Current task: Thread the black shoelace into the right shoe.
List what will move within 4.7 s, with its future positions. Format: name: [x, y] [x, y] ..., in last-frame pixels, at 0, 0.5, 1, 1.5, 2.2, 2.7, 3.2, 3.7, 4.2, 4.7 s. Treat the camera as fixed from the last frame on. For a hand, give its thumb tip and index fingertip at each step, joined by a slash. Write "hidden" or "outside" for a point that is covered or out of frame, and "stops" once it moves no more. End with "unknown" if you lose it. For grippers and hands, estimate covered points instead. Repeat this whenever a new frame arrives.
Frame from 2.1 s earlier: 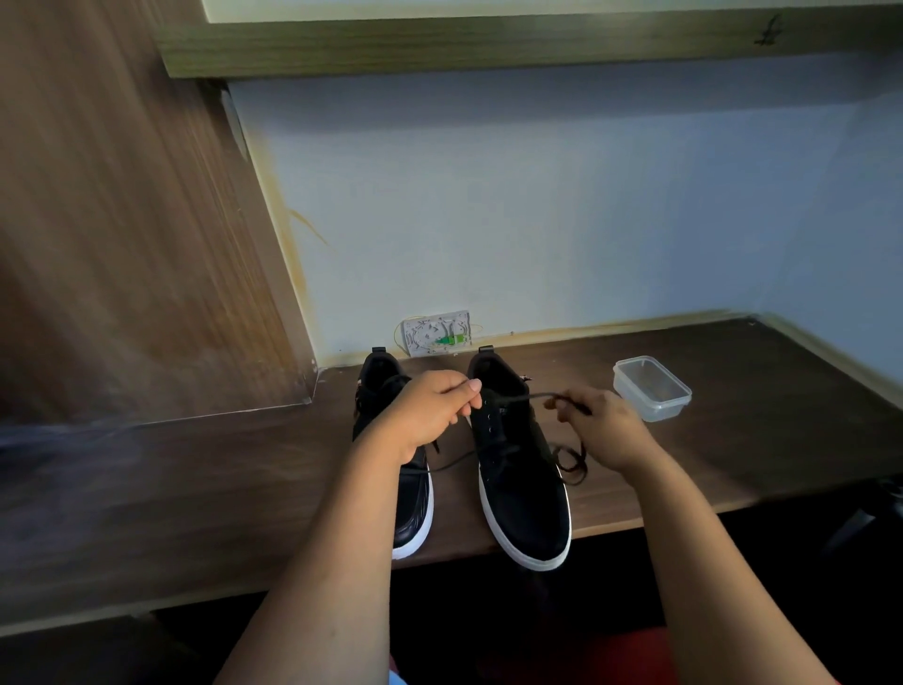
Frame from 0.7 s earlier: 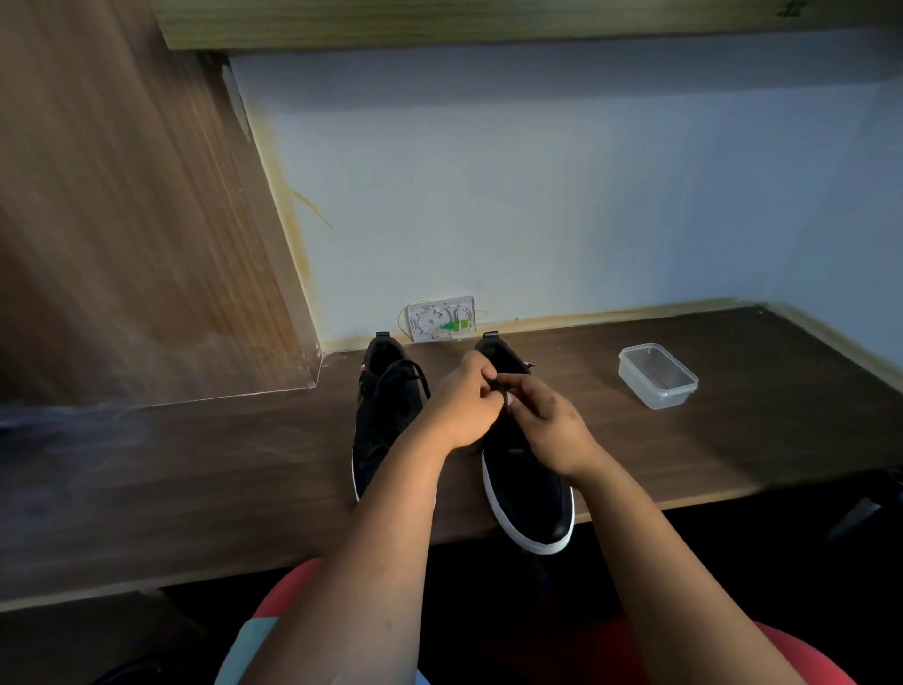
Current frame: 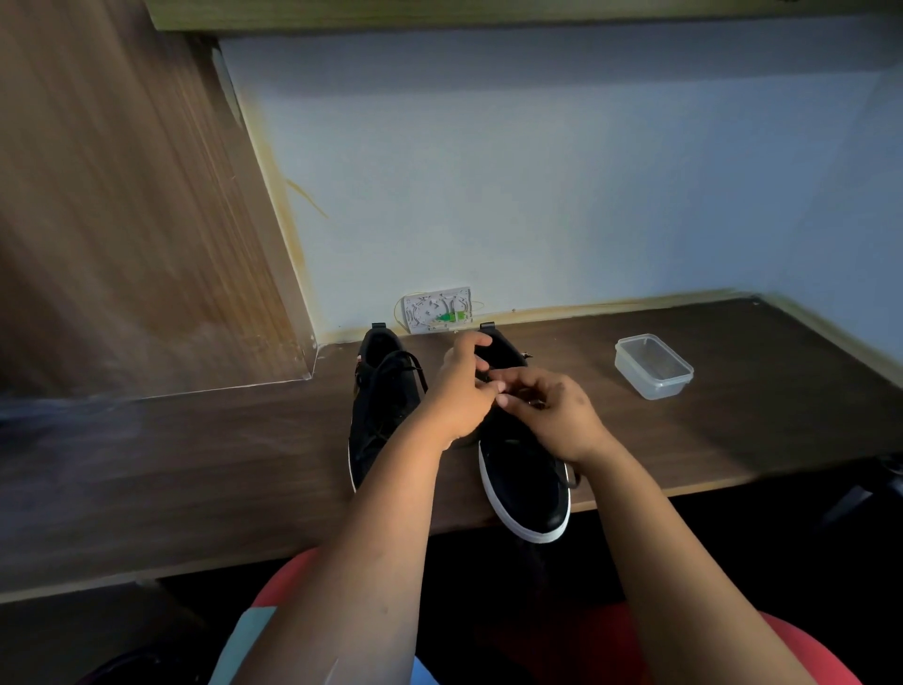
black shoelace: [501, 398] [509, 399] [499, 408] [492, 402] [494, 408] [476, 416] [486, 419] [464, 409] [484, 413] [455, 425]
left hand: [496, 382]/[491, 339] [497, 397]/[480, 416] [487, 405]/[487, 412] [482, 409]/[486, 411] [475, 404]/[487, 413] [457, 384]/[460, 394] [485, 401]/[480, 418] [396, 398]/[384, 398] [482, 404]/[480, 410] [420, 377]/[423, 372]
right hand: [501, 400]/[488, 376] [523, 402]/[505, 390] [508, 410]/[493, 406] [505, 414]/[503, 395] [509, 412]/[495, 384] [512, 407]/[500, 397] [509, 412]/[498, 398] [512, 407]/[505, 400] stops

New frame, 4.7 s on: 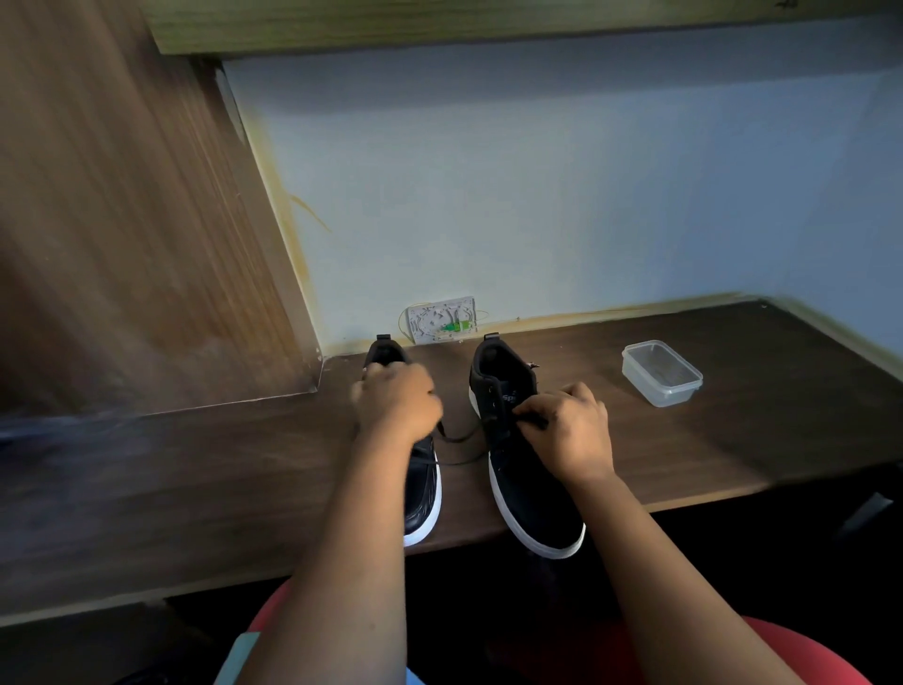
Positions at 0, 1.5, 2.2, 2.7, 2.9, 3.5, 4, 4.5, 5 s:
black shoelace: [463, 436] [503, 423] [456, 427] [506, 372] [492, 385] [477, 394] [500, 398] [525, 408] [545, 419]
left hand: [426, 389]/[429, 384] [496, 414]/[482, 435] [399, 399]/[411, 386] [462, 351]/[464, 377] [476, 353]/[487, 374] [496, 356]/[504, 374] [423, 306]/[413, 335] [510, 396]/[517, 394] [529, 410]/[534, 414]
right hand: [519, 418]/[514, 409] [517, 418]/[512, 415] [462, 472]/[466, 472] [546, 386]/[530, 397] [504, 395]/[501, 366] [498, 387]/[496, 390] [525, 411]/[513, 414] [537, 407]/[533, 402] [551, 418]/[567, 401]

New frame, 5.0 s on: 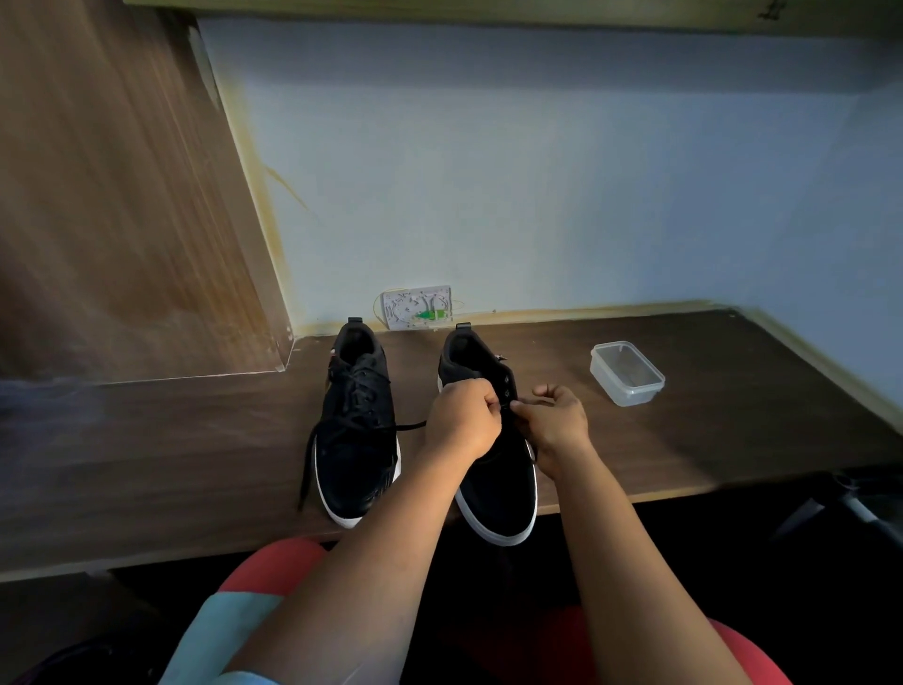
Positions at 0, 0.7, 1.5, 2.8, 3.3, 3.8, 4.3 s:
black shoelace: [508, 411] [513, 413] [532, 395] [523, 400] [492, 410] [525, 407] [570, 418]
left hand: [492, 401]/[497, 406] [496, 399]/[498, 397] [484, 402]/[496, 407] [434, 383]/[431, 402] [441, 394]/[438, 415] [517, 389]/[512, 406] [548, 353]/[551, 387]
right hand: [514, 410]/[530, 395] [523, 405]/[532, 391] [580, 382]/[584, 375] [607, 397]/[605, 399] [520, 395]/[516, 402] [526, 378]/[524, 406] [554, 363]/[546, 393]

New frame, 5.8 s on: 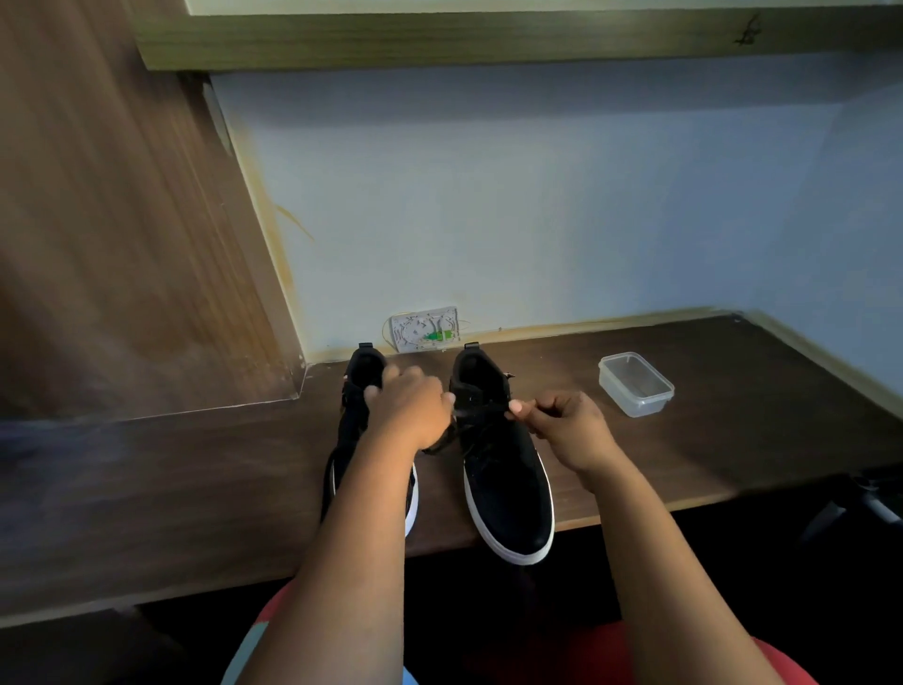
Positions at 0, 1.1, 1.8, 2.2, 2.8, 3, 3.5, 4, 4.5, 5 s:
black shoelace: [483, 418] [474, 414] [474, 412] [482, 416] [480, 413] [514, 385] [476, 417] [518, 384] [489, 427] [483, 431]
left hand: [450, 386]/[437, 400] [458, 411]/[464, 418] [465, 402]/[465, 412] [459, 389]/[455, 411] [458, 390]/[458, 406] [455, 388]/[454, 406] [458, 386]/[463, 407] [490, 402]/[472, 421] [474, 417]/[479, 418] [471, 423]/[474, 423]
right hand: [510, 401]/[510, 419] [479, 411]/[480, 397] [487, 409]/[479, 405] [523, 380]/[520, 381] [493, 407]/[492, 404] [590, 343]/[582, 347] [487, 414]/[486, 406] [522, 371]/[525, 338] [496, 427]/[492, 411] [505, 401]/[491, 386]

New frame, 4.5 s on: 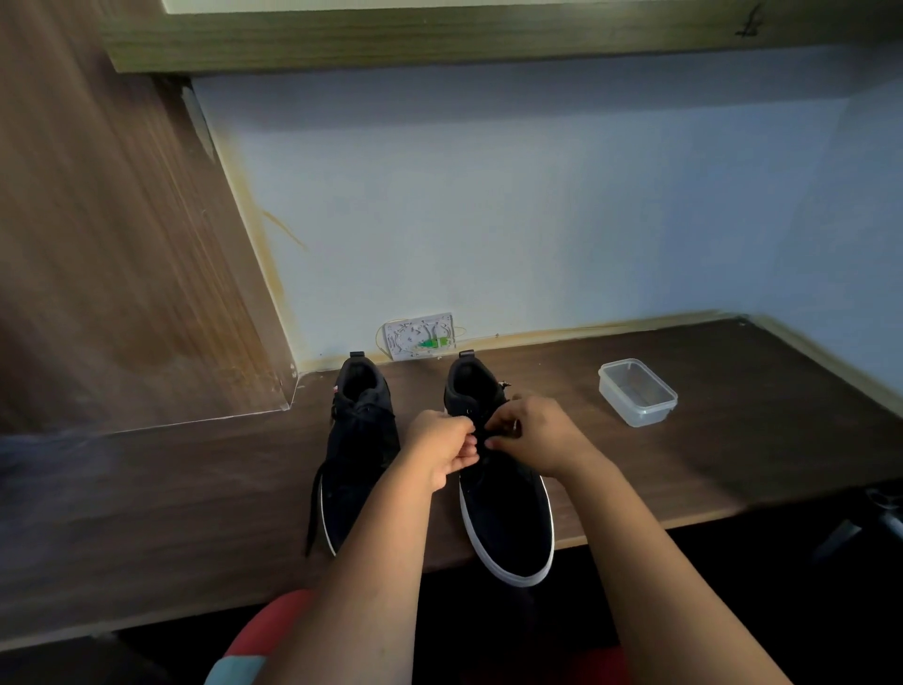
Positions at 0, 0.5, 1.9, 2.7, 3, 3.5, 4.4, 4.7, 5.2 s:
black shoelace: [483, 441] [477, 444] [467, 434] [488, 403] [498, 399] [507, 368] [523, 433] [492, 433] [500, 413]
left hand: [468, 429]/[472, 431] [464, 435]/[468, 436] [466, 405]/[474, 429] [463, 369]/[471, 389] [463, 369]/[469, 389] [459, 342]/[485, 348] [470, 442]/[474, 432] [467, 410]/[477, 407] [477, 398]/[473, 400]
right hand: [491, 440]/[486, 424] [500, 412]/[485, 397] [478, 424]/[467, 405] [506, 413]/[510, 383] [532, 411]/[528, 414] [514, 379]/[501, 399] [609, 359]/[592, 365] [517, 422]/[516, 424] [514, 422]/[513, 433]

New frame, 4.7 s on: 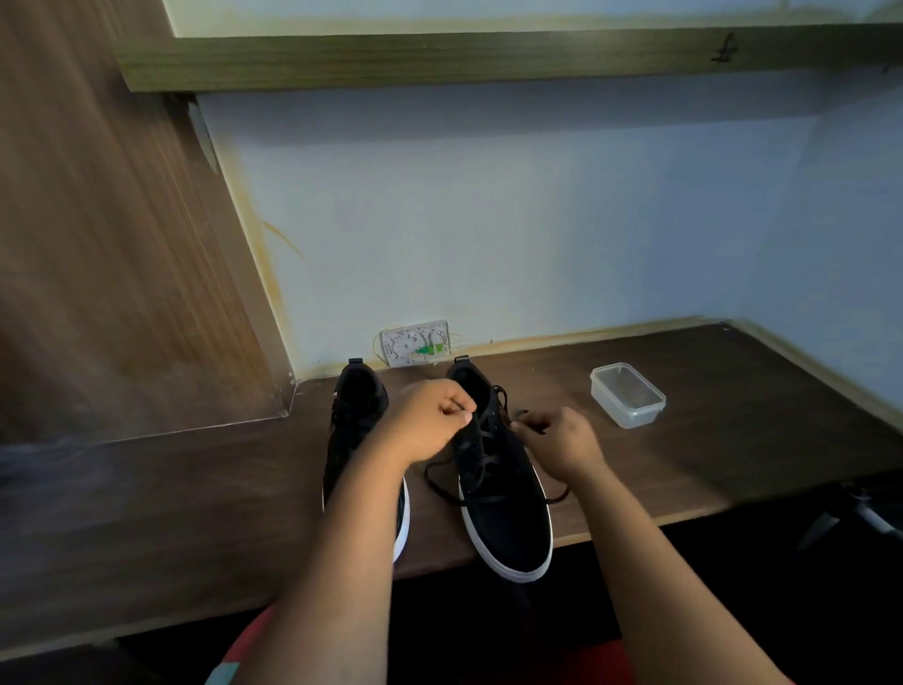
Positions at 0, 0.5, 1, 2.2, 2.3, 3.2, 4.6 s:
black shoelace: [490, 435] [496, 416] [498, 420] [488, 411] [483, 412] [493, 401] [439, 433]
left hand: [465, 413]/[475, 410] [474, 401]/[470, 403] [486, 427]/[492, 418] [482, 410]/[477, 420] [478, 402]/[477, 415] [472, 398]/[476, 413] [394, 384]/[372, 378]
right hand: [513, 424]/[512, 426] [510, 424]/[509, 435] [508, 428]/[499, 420] [503, 399]/[491, 397] [488, 403]/[491, 397] [505, 393]/[500, 383] [489, 426]/[492, 437]

